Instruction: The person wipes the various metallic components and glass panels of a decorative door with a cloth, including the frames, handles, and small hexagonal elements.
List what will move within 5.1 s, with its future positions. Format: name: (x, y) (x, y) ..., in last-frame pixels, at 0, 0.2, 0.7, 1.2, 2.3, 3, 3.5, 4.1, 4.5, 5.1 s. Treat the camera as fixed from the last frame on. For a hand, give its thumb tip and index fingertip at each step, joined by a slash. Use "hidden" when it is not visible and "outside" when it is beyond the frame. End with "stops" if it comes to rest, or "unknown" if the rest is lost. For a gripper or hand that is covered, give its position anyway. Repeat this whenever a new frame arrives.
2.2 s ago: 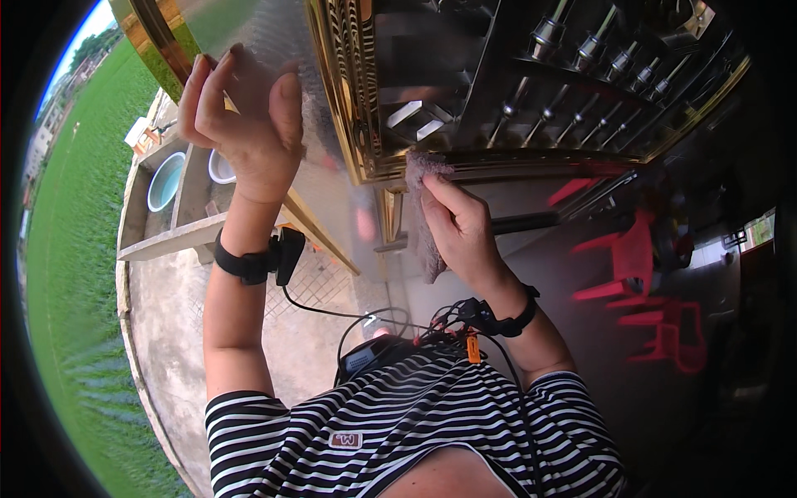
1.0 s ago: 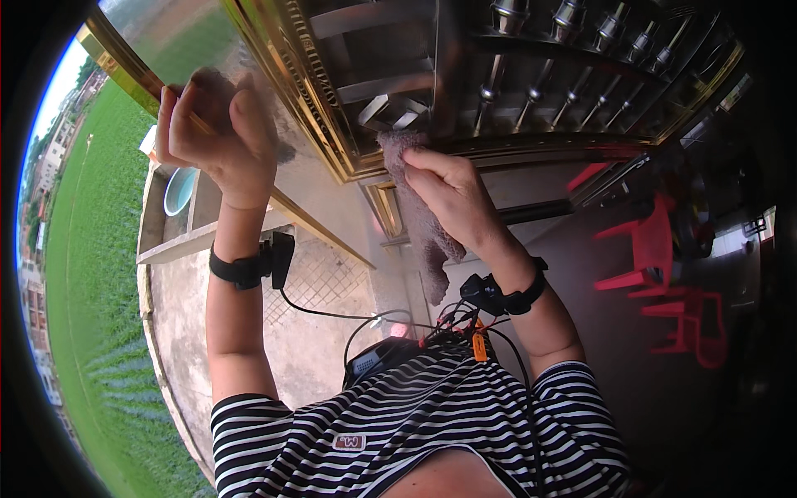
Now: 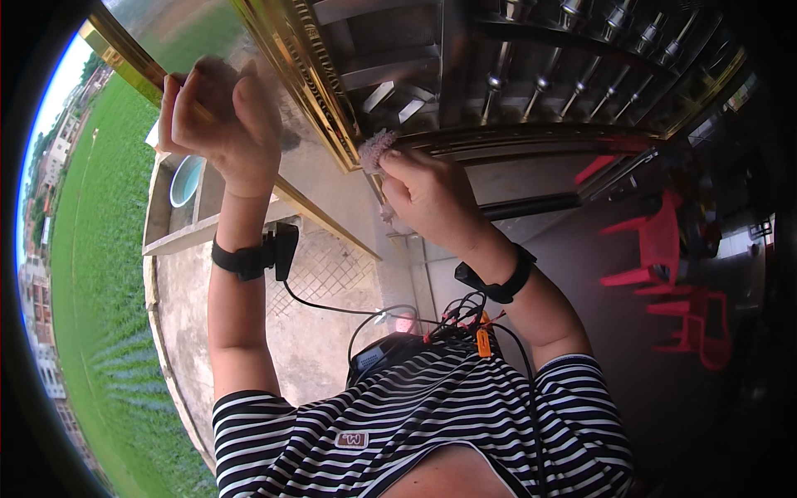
grayish-purple cleaning cloth: (379, 162) (382, 189) (371, 156) (388, 140) (420, 165) (498, 181) (626, 133) (630, 67) (629, 7) hidden
right hand: (393, 172)/(389, 165) (399, 179)/(392, 171) (393, 173)/(380, 162) (397, 150)/(390, 142) (436, 178)/(421, 166) (536, 161)/(534, 149) (649, 121)/(649, 108) (640, 49)/(654, 33) (621, 10)/outside unknown

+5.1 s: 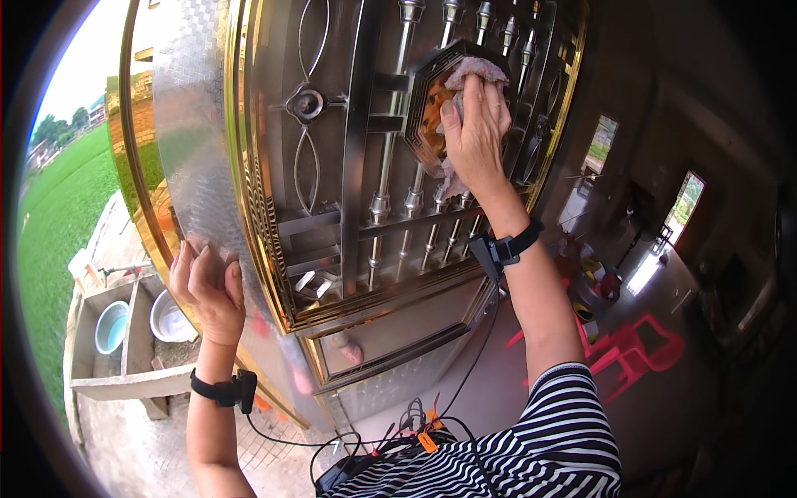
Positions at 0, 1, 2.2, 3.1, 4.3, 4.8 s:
grayish-purple cleaning cloth: (463, 100) (404, 55) (354, 62) (327, 144) (347, 267) (455, 275)
right hand: (446, 106)/(466, 75) (395, 52)/(397, 16) (333, 60)/(342, 31) (334, 126)/(320, 106) (376, 286)/(367, 272) (482, 273)/(478, 257)

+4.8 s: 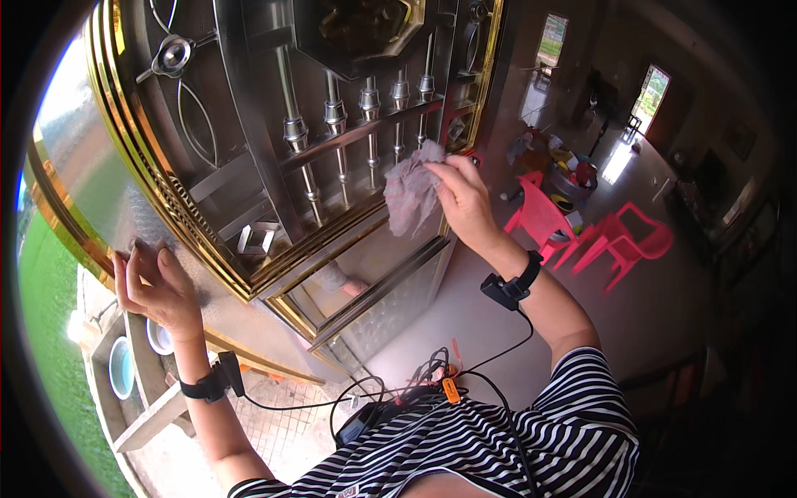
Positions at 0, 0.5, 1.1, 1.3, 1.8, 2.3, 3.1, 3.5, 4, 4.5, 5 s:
grayish-purple cleaning cloth: (412, 187) (449, 88) (466, 43) (456, 68) (465, 38) (458, 106) (490, 51) (469, 103) (493, 58) (480, 114) (499, 9)
left hand: (160, 246)/(129, 250) (297, 201)/(296, 184) (381, 144)/(394, 121) (378, 145)/(391, 121) unknown
right hand: (442, 179)/(434, 162) (454, 90)/(461, 69) (476, 39)/(476, 36) (468, 67)/(467, 64) (474, 35)/(484, 21) (462, 119)/(455, 106) (503, 56)/(502, 36) (478, 118)/(469, 101) (500, 70)/(495, 53) (482, 127)/(479, 112) (506, 6)/outside

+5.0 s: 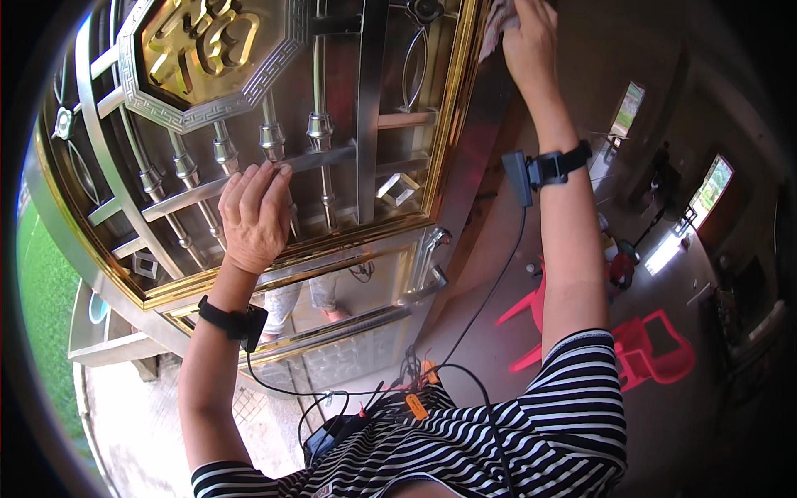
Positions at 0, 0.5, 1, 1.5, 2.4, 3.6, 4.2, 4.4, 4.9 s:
grayish-purple cleaning cloth: (499, 20) (473, 162) (465, 232) (399, 228) (426, 227) (348, 280) (207, 308) (173, 316) (309, 288)
left hand: (278, 190)/(286, 167) (274, 191)/(283, 167) (275, 188)/(284, 165) (275, 187)/(284, 164) (278, 187)/(288, 163) (289, 198)/(297, 167) (225, 364)/(224, 348) (210, 382)/(207, 369) (215, 389)/(210, 377)
right hand: (511, 16)/outside (478, 178)/(469, 164) (462, 244)/(460, 224) (410, 234)/(405, 218) (419, 233)/(419, 220) (351, 280)/(344, 258) (217, 331)/(204, 321) (189, 340)/(175, 331) (317, 306)/(306, 298)

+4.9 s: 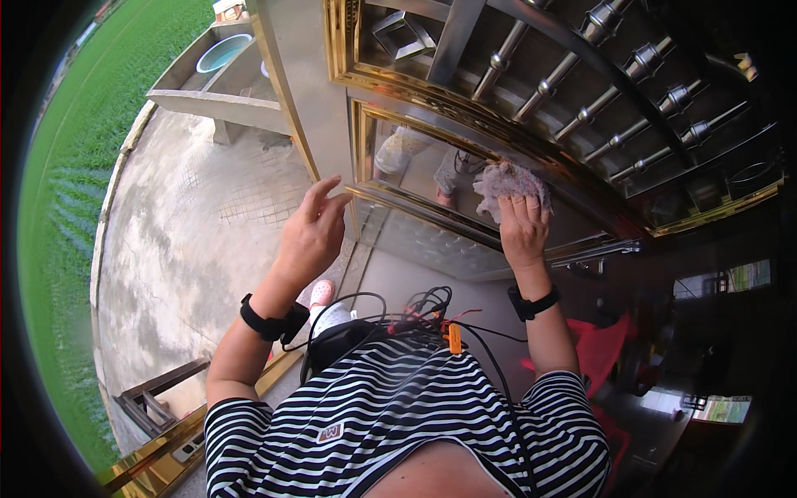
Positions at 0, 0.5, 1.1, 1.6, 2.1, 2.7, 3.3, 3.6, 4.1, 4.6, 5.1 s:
grayish-purple cleaning cloth: (509, 188) (593, 245) (440, 168) (381, 186) (470, 232) (574, 288) (562, 277) (627, 272) (591, 272) (593, 268) (576, 275)
left hand: (339, 213)/(347, 198) (351, 201)/(362, 188) (322, 216)/(329, 202) (285, 229)/(288, 213) (311, 229)/(316, 214) (398, 217)/(410, 203) (477, 233)/(496, 222) (527, 246)/(546, 235) (555, 265)/(563, 252) (556, 265)/(559, 257) (558, 259)/(562, 253)
right hand: (503, 207)/(500, 194) (583, 246)/(614, 234) (428, 185)/(424, 162) (382, 205)/(369, 193) (469, 251)/(461, 239) (586, 293)/(600, 280) (574, 273)/(580, 263) (617, 272)/(628, 269) (581, 281)/(586, 267) (592, 273)/(603, 266) (590, 271)/(587, 264)

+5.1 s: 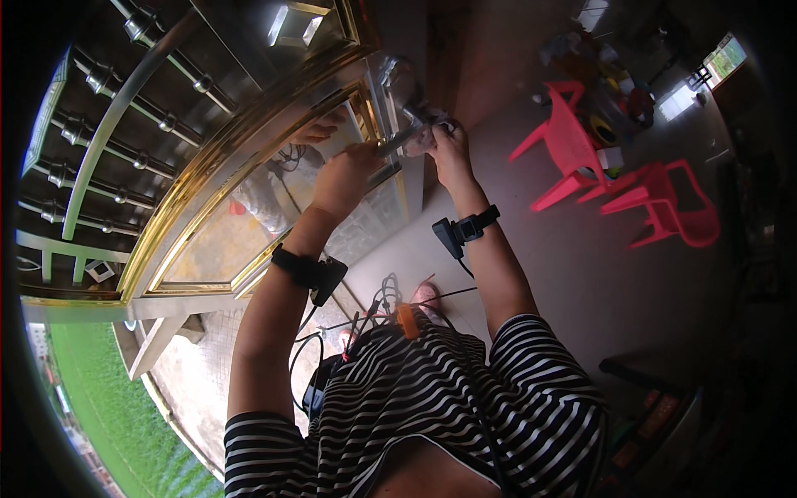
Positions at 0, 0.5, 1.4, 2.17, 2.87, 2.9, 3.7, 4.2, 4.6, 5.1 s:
grayish-purple cleaning cloth: (423, 137) (418, 151) outside hidden outside outside outside hidden outside hidden
right hand: (428, 118)/(421, 116) (422, 134)/(415, 124) outside unknown

